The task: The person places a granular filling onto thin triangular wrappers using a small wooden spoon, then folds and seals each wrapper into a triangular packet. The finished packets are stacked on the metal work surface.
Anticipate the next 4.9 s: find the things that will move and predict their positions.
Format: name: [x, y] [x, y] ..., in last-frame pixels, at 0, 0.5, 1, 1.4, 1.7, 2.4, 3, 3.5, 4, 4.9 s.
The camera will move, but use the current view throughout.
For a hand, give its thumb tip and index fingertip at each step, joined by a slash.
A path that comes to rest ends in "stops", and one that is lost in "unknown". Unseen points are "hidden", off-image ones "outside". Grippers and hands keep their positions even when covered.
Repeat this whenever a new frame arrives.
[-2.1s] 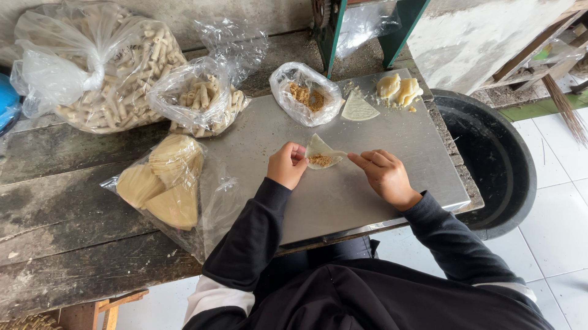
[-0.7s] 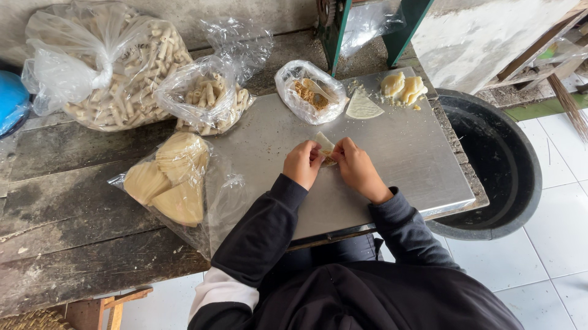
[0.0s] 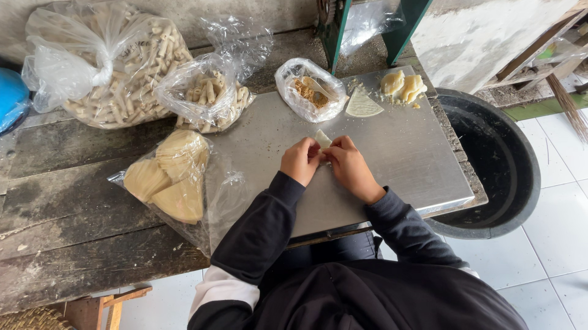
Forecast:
thin triangular wrapper: [323, 148] [323, 149] [323, 147] [323, 144] [321, 146] [322, 142] [322, 148] [320, 141] [199, 74] hidden
thin triangular wrapper: [362, 105] [362, 105] [362, 105] [362, 105] [362, 105] [362, 105] [362, 105] [360, 102] [367, 89] [327, 150]
left hand: [325, 157]/[319, 149] [321, 157]/[318, 155] [322, 149]/[315, 145] [319, 152]/[317, 152] [321, 148]/[313, 147] [319, 143]/[314, 142] [316, 147]/[308, 143] [323, 144]/[313, 139] [206, 79]/[189, 83] [277, 90]/[275, 87]
right hand: [329, 156]/[324, 152] [327, 165]/[324, 154] [325, 150]/[329, 144] [328, 154]/[330, 149] [326, 145]/[331, 142] [328, 142]/[329, 139] [329, 144]/[332, 140] [351, 110]/[359, 102] [373, 80]/[373, 80] [340, 92]/[339, 92]

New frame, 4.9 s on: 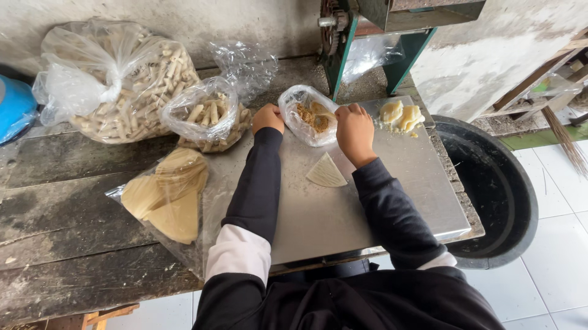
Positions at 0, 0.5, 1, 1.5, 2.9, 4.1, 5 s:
small wooden spoon: [322, 111] [322, 111] [322, 111] [325, 115] [334, 112] [344, 177] [321, 119]
left hand: [279, 111]/[277, 108] [278, 105]/[278, 102] [276, 104]/[279, 101] [273, 113]/[268, 107] [310, 171]/[307, 164] [307, 174]/[304, 166] [315, 172]/[308, 165]
right hand: [339, 117]/[338, 116] [343, 116]/[342, 115] [348, 119]/[344, 116] [331, 118]/[332, 113] [352, 105]/[345, 106] [363, 181]/[353, 179] [341, 164]/[347, 157]

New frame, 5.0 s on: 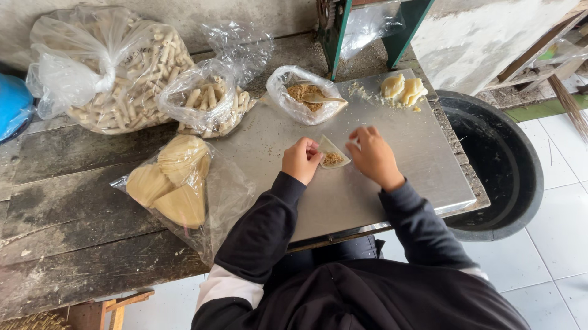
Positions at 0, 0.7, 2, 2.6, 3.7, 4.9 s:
thin triangular wrapper: [332, 155] [332, 152] [330, 149] [329, 150] [329, 149] [325, 134]
left hand: [322, 154]/[315, 147] [327, 154]/[323, 146] [327, 151]/[323, 151] [329, 157]/[324, 154] [327, 147]/[324, 146] [325, 135]/[319, 127]
right hand: [349, 143]/[354, 136] [339, 156]/[341, 149] [330, 151]/[334, 147] [334, 159]/[336, 153] [334, 148]/[337, 142] [336, 130]/[336, 123]

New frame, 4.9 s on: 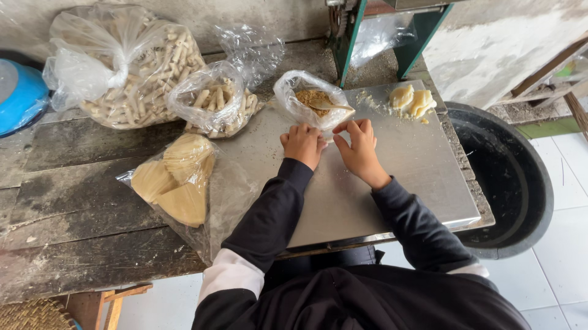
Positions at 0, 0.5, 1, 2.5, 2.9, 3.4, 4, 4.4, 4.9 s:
stack of triangular wrappers: hidden hidden hidden [192, 189] [227, 210] [231, 213] [251, 174] [441, 118] [429, 131]
left hand: [325, 143]/[320, 135] [222, 94]/[203, 79] [240, 241]/[220, 221] [168, 232]/[167, 228] [201, 220]/[197, 209] [208, 209]/[209, 201] [154, 246]/[156, 233] [184, 205]/[167, 186] [295, 198]/[302, 194]
right hand: [336, 138]/[337, 132] [318, 149]/[315, 143] [263, 223]/[252, 221] [196, 200]/[194, 186] [233, 196]/[225, 197] [228, 212]/[220, 206] [258, 167]/[257, 154] [444, 114]/[448, 116] [443, 112]/[446, 117]

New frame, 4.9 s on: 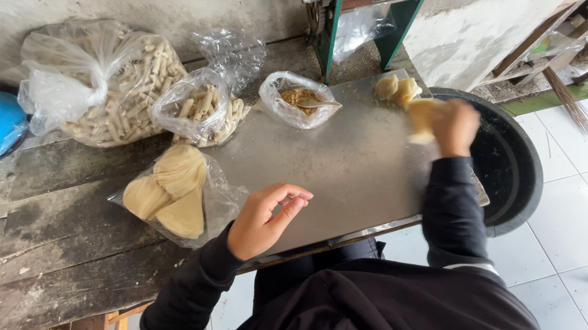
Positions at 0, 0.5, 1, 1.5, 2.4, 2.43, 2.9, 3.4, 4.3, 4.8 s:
stack of triangular wrappers: [424, 119] [334, 126] [299, 140] [305, 154] [313, 159] [313, 159] [313, 158] [313, 155] [318, 161] [319, 160]
thin triangular wrapper: hidden hidden hidden [304, 137] [352, 98] [352, 98] [350, 101] stops
thin triangular wrapper: hidden hidden hidden hidden hidden hidden hidden hidden [319, 142] [354, 100]
left hand: [299, 202]/[305, 197] [306, 148]/[340, 167] [269, 134]/[304, 134] [304, 153]/[311, 152] [306, 158]/[312, 155] [306, 158]/[312, 155] [306, 158]/[312, 155] [294, 147]/[315, 149] [308, 159]/[320, 159] [307, 160]/[318, 159]
right hand: [436, 99]/[440, 104] [337, 116]/[336, 114] [317, 158]/[312, 141] [309, 149]/[309, 140] [350, 115]/[344, 112] [350, 116]/[344, 113] [345, 120]/[341, 116] [321, 152]/[321, 137] [323, 148]/[322, 146] [359, 110]/[351, 104]

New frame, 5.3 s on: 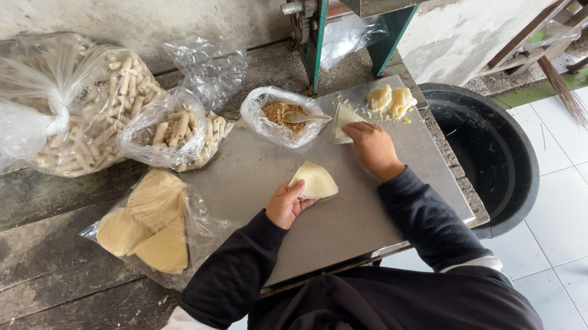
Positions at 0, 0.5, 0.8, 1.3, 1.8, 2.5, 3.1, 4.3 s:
thin triangular wrapper: hidden hidden hidden hidden hidden [311, 170] [351, 126] [354, 133]
left hand: [301, 181]/[313, 177] [299, 179]/[313, 177] [292, 173]/[315, 173] [305, 189]/[313, 175] [306, 186]/[315, 175] [304, 182]/[315, 183] stops
right hand: [356, 137]/[345, 128] [338, 143]/[341, 126] [315, 194]/[309, 176] [317, 192]/[310, 180] [318, 186]/[313, 180] [314, 178]/[313, 175] [360, 138]/[346, 128] [314, 177]/[314, 173]

